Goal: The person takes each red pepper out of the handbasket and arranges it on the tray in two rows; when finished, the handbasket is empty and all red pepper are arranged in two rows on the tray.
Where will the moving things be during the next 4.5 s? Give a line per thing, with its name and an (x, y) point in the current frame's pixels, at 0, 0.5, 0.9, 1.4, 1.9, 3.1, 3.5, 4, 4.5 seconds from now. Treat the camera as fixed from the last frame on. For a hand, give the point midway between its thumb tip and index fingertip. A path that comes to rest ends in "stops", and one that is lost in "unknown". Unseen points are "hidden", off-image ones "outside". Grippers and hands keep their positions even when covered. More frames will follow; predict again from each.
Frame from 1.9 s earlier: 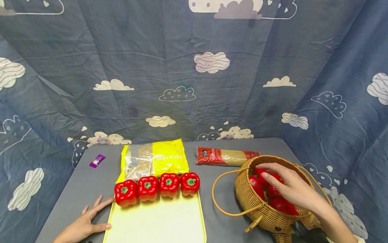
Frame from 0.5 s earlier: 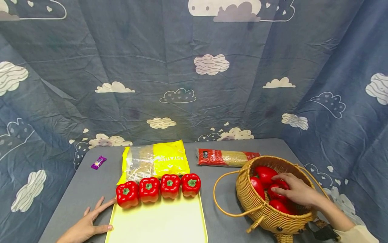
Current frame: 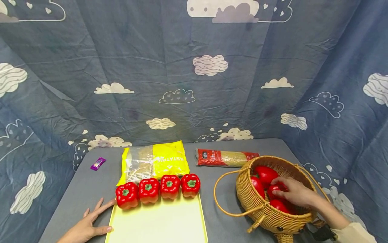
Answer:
red bell pepper: (276, 192) (276, 192) (276, 190) (275, 186) (279, 183) (274, 176) (267, 174) (253, 177) (238, 185)
right hand: (276, 187) (276, 188) (276, 188) (279, 182) (278, 179) (271, 167) (264, 165) (253, 168) (238, 178)

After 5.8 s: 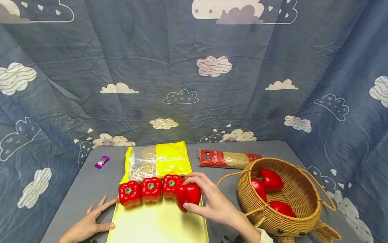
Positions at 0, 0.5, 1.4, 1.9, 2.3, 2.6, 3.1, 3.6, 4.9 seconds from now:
red bell pepper: (188, 196) (173, 199) (142, 211) (131, 216) (128, 217) (126, 218) stops
right hand: (189, 193) (175, 195) (144, 210) (133, 215) (132, 216) (130, 218) (130, 221) (128, 218) (129, 217)

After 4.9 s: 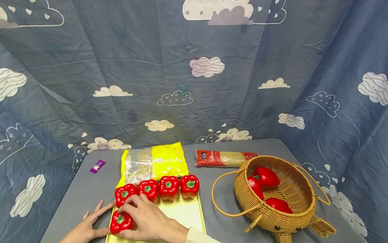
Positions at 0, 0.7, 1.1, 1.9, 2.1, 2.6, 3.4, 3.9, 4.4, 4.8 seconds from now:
right hand: (126, 221) (129, 214) (134, 206) (152, 196) (160, 196) (188, 195) (234, 184) (251, 175) (261, 177) (260, 178)

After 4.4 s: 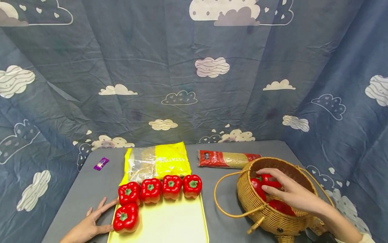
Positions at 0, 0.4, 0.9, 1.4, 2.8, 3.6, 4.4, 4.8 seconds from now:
red bell pepper: (258, 188) (258, 188) (258, 188) (258, 188) (261, 191) (263, 186) (266, 177) (269, 174)
right hand: (264, 179) (264, 180) (261, 185) (259, 185) (263, 186) (267, 178) (275, 168) (275, 167)

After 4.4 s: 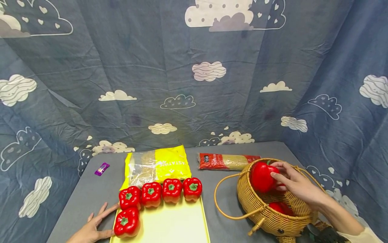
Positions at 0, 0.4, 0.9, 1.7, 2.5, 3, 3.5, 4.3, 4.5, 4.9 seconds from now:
red bell pepper: (264, 178) (267, 174) (260, 171) (241, 172) (223, 182) (210, 186) (192, 193) (169, 205) (164, 207) (158, 211)
right hand: (274, 169) (274, 167) (268, 166) (248, 171) (230, 181) (216, 186) (199, 196) (177, 207) (172, 208) (167, 212)

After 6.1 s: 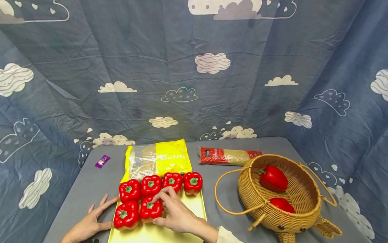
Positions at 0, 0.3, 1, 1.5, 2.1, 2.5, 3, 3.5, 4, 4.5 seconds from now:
right hand: (159, 211) (159, 212) (159, 213) (168, 210) (201, 200) (232, 197) (260, 190) (272, 188) (272, 193) (270, 192)

